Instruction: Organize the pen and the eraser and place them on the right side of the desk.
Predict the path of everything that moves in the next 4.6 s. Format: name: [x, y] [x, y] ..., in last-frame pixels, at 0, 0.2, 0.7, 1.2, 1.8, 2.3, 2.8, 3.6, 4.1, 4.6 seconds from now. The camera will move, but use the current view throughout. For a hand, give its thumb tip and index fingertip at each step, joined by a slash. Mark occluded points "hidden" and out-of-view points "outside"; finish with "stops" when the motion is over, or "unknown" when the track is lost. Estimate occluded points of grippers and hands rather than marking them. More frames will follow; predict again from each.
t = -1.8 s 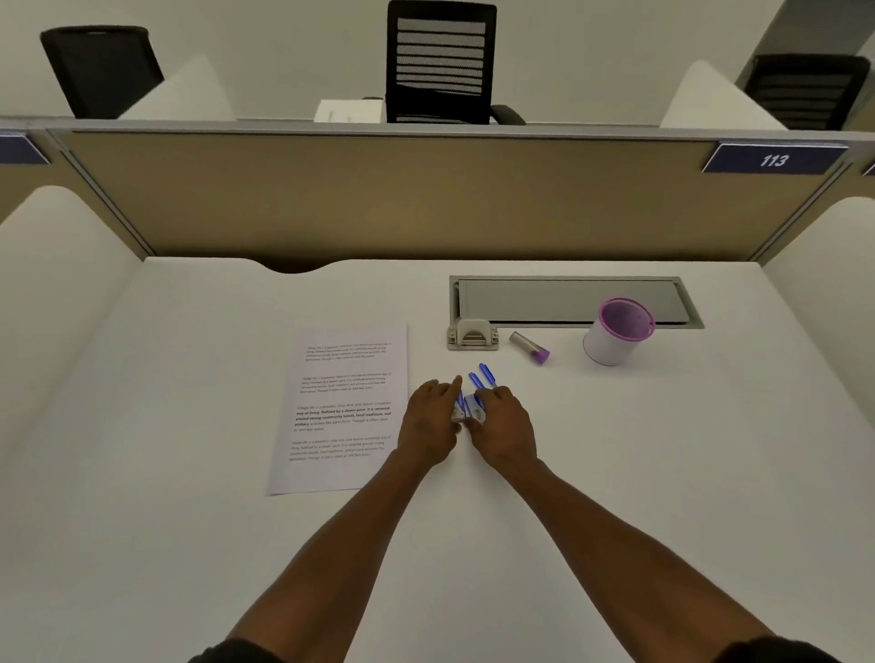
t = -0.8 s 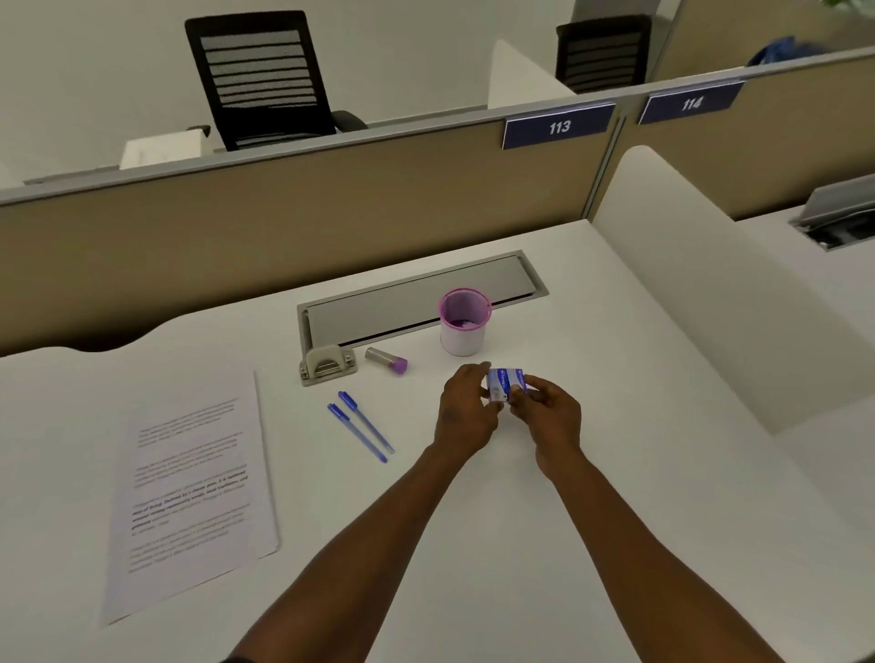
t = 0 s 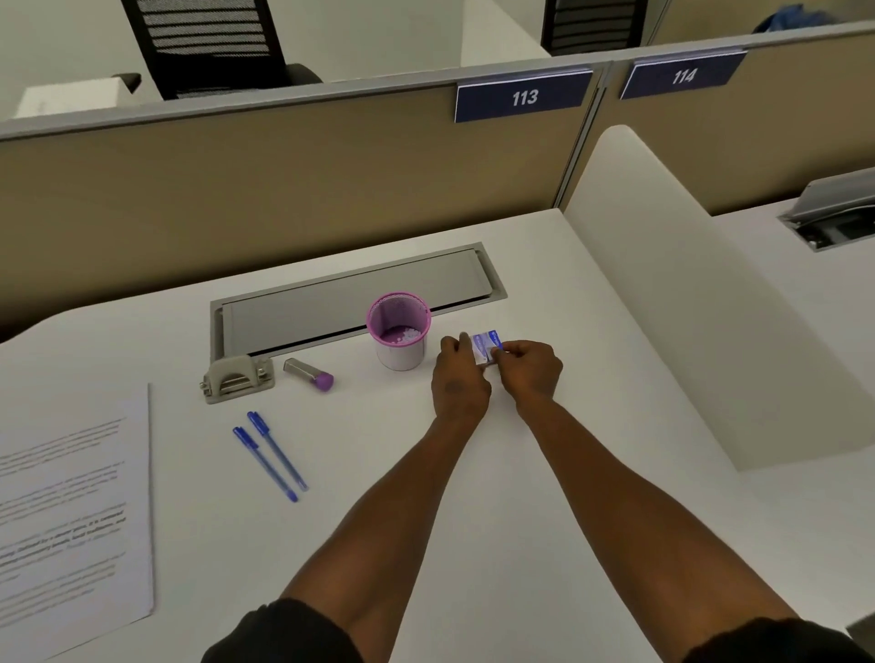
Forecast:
pair of blue pens: [271, 457] [271, 457] [271, 457] [271, 457] [271, 457] [271, 457] [271, 457] [271, 457] [272, 450] [398, 451]
glue stick with purple cap: [309, 373] [309, 373] [309, 373] [309, 373] [311, 388] [524, 348] [514, 336] stops
left hand: [478, 369]/[461, 333] [480, 364]/[459, 331] [456, 415]/[437, 386] [245, 457]/[227, 452] [234, 482]/[203, 454] [235, 485]/[206, 460] [236, 484]/[206, 457] [238, 484]/[211, 458] [268, 464]/[265, 470] [387, 464]/[389, 459]
right hand: [494, 349]/[502, 347] [494, 349]/[503, 347] [481, 375]/[480, 374] [310, 407]/[323, 381] [306, 405]/[317, 388] [519, 356]/[528, 337] [512, 344]/[520, 326] [376, 446]/[379, 437] [288, 470]/[290, 477] [408, 472]/[406, 469]

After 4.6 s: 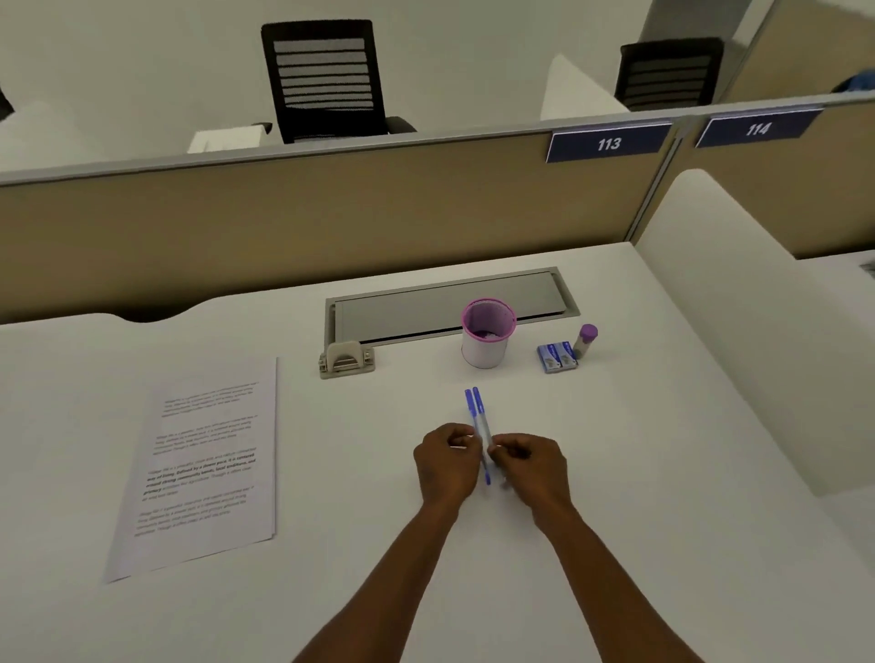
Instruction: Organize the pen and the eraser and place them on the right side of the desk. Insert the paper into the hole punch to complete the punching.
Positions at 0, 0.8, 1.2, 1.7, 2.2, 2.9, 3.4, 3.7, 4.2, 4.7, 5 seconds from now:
pair of blue pens: [481, 432] [539, 374] stops
left hand: [474, 439]/[475, 435] [535, 377]/[533, 379] [534, 378]/[532, 376] [543, 383]/[529, 369] [549, 380]/[527, 358] [548, 381]/[529, 355] [548, 385]/[527, 357] [532, 413]/[513, 379] [373, 464]/[331, 424] [205, 507]/[158, 477] [148, 536]/[112, 512]
right hand: [491, 449]/[490, 445] [554, 388]/[553, 384] [545, 399]/[552, 390] [546, 398]/[552, 389] [582, 383]/[608, 364] [583, 370]/[597, 349] [582, 375]/[600, 358] [536, 397]/[564, 378] [398, 449]/[429, 387] [225, 507]/[259, 428] [211, 544]/[233, 473]

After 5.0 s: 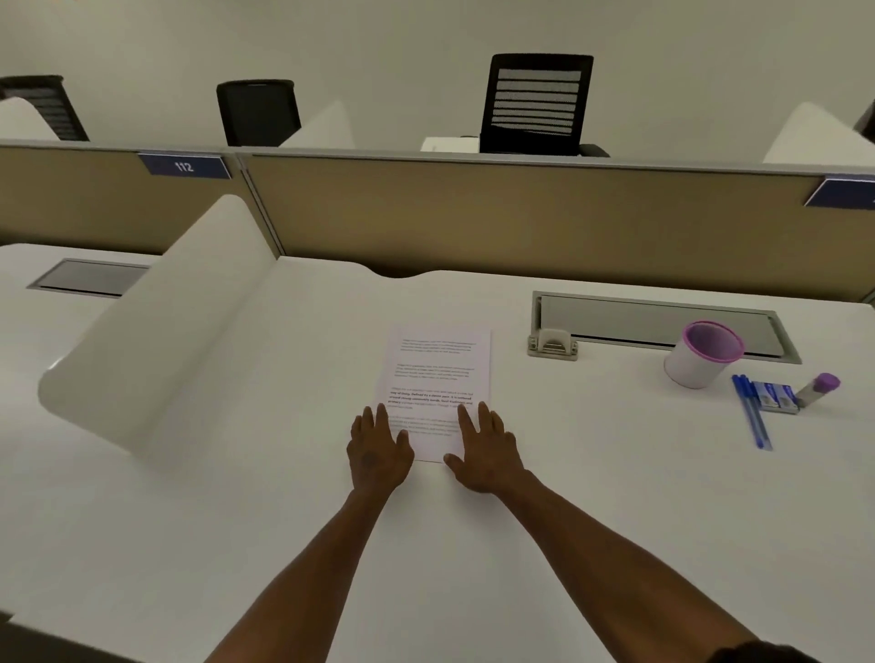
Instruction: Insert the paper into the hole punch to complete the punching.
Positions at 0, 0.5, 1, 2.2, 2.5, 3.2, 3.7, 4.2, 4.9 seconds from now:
printed paper sheets: [432, 391] [432, 390] [433, 392] [462, 426] [505, 423] [556, 416] [561, 411] [552, 405] [551, 404]
left hand: [402, 431]/[377, 406] [397, 412]/[362, 398] [381, 414]/[385, 403] [374, 379]/[386, 381] [429, 402]/[437, 399] [490, 376]/[485, 377] [480, 376]/[490, 384] [473, 371]/[477, 373] [472, 367]/[478, 369]
right hand: [446, 454]/[465, 406] [445, 459]/[465, 413] [445, 460]/[465, 415] [516, 381]/[514, 378] [570, 409]/[567, 412] [637, 405]/[631, 406] [640, 398]/[632, 405] [631, 391]/[623, 399] [635, 382]/[627, 395]

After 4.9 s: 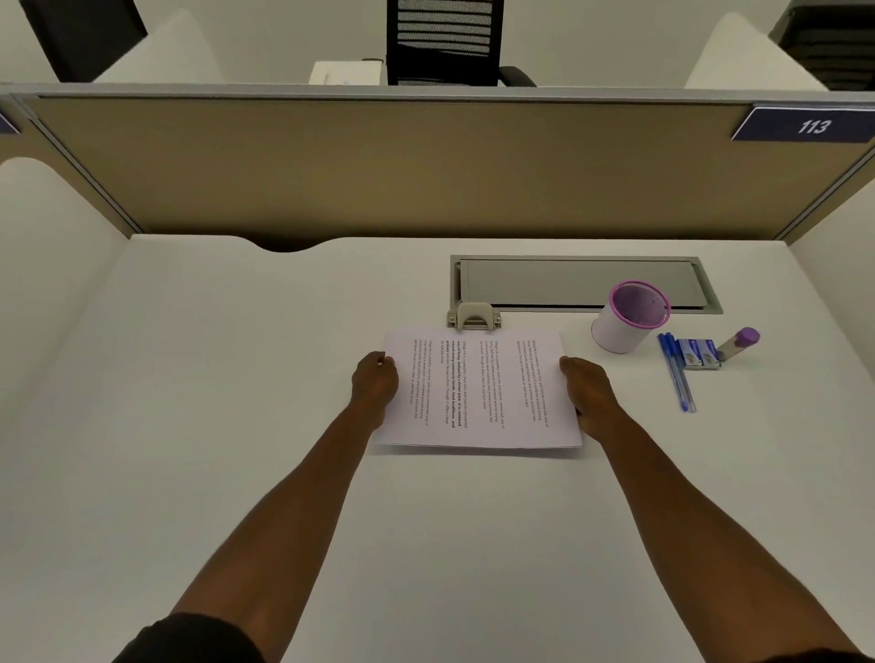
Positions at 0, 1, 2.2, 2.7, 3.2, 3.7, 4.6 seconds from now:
left hand: [383, 359]/[392, 359] [381, 359]/[384, 351] [474, 342]/[482, 301] [475, 342]/[482, 301] [477, 342]/[482, 302] [419, 340]/[413, 325] [429, 330]/[424, 320]
right hand: [563, 358]/[555, 373] [555, 354]/[547, 356] [553, 355]/[543, 356] [548, 356]/[541, 358] [553, 360]/[546, 361] [555, 361]/[548, 361] [554, 341]/[555, 353]

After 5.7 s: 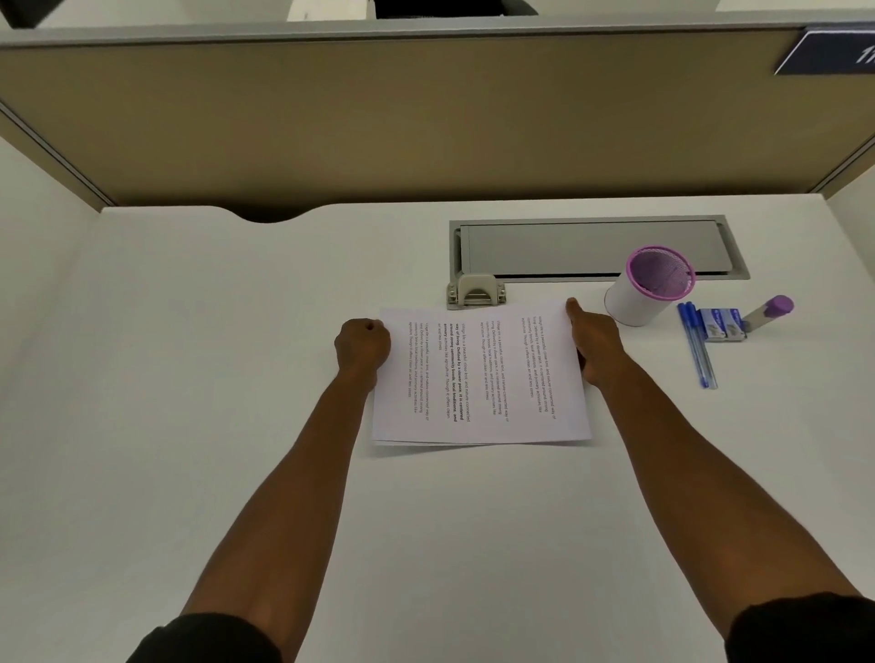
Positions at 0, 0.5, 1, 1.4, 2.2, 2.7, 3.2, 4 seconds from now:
printed paper sheets: [479, 373] [476, 368] [478, 369] [477, 362] stops
left hand: [373, 327]/[376, 342] [373, 328]/[375, 333] [372, 324]/[379, 334] [377, 311]/[379, 312] [380, 307]/[383, 304] [396, 328]/[371, 301] [419, 359]/[379, 317] [420, 358]/[381, 318]
right hand: [568, 300]/[565, 325] [566, 308]/[570, 331] [566, 305]/[567, 327] [568, 298]/[570, 320] [567, 305]/[567, 299] [521, 293]/[534, 263] [476, 314]/[483, 275] [469, 317]/[480, 279]

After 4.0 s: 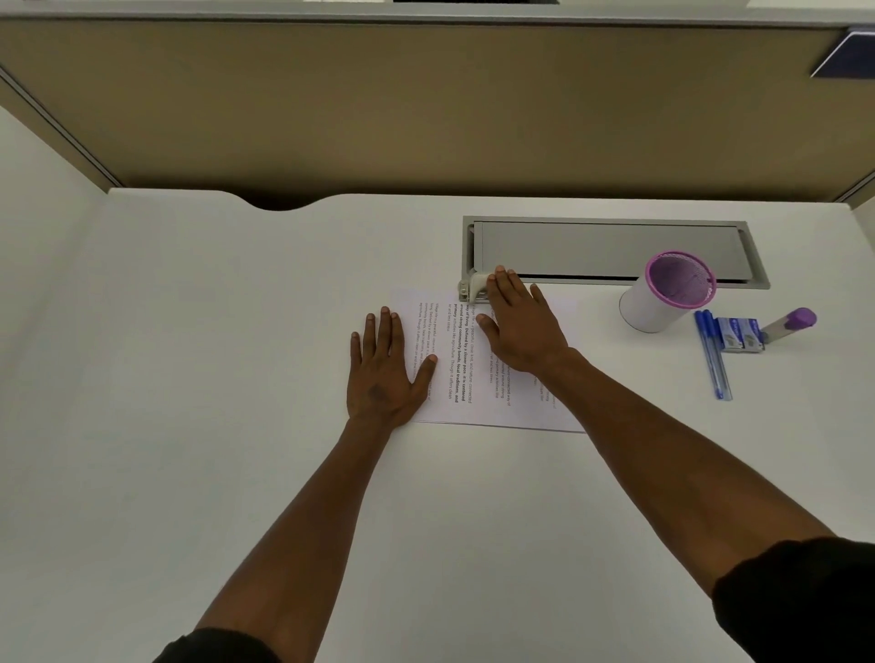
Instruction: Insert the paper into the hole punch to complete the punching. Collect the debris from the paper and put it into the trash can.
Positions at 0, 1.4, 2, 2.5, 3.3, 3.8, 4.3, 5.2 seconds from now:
printed paper sheets: [484, 358] [492, 362] [491, 359] [486, 368] [489, 368] [478, 377] [487, 390] [426, 404]
grey metal hole punch: [485, 287] [488, 291] [488, 291] [488, 291] [494, 298] [498, 292] [499, 292] [502, 300]
left hand: [429, 356]/[391, 314] [430, 357]/[391, 315] [432, 350]/[392, 310] [428, 355]/[381, 321] [481, 322]/[500, 280] [484, 313]/[502, 273] [481, 310]/[492, 271] [372, 346]/[382, 349]
right hand: [481, 317]/[494, 278] [508, 284]/[518, 260] [546, 333]/[586, 326] [543, 357]/[582, 342] [524, 319]/[535, 298] [534, 315]/[529, 317] [545, 321]/[542, 323] [544, 354]/[577, 336]

